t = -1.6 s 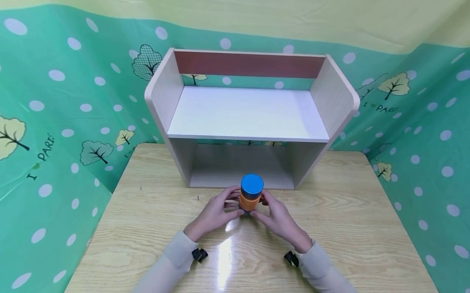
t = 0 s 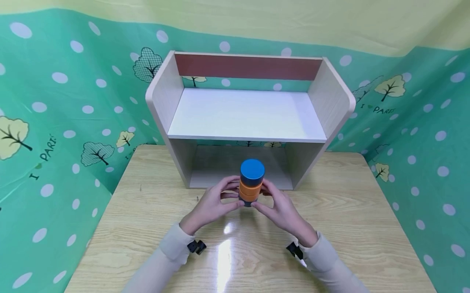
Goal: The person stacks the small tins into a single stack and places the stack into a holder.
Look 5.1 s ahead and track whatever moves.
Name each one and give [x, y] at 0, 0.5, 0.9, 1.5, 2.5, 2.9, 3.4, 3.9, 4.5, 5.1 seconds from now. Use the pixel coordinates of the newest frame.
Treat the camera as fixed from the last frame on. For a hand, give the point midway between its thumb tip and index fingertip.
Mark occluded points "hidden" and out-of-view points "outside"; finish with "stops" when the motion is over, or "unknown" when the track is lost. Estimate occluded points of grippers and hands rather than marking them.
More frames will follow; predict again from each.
stack of blue and orange tins: [250, 182] [251, 178] [251, 172] [252, 161] [255, 141] [256, 131] [256, 117] [255, 107] [253, 100] [252, 97]
left hand: [240, 192] [240, 188] [240, 184] [240, 174] [242, 156] [242, 149] [242, 135] [242, 125] [240, 117] [236, 115]
right hand: [252, 193] [252, 189] [253, 184] [254, 174] [257, 157] [259, 149] [259, 136] [257, 125] [255, 119] [257, 118]

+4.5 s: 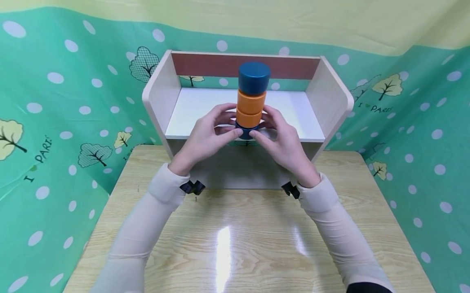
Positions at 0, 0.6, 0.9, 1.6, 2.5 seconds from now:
stack of blue and orange tins: [251, 100] [250, 97] [249, 94] [247, 86] [247, 83]

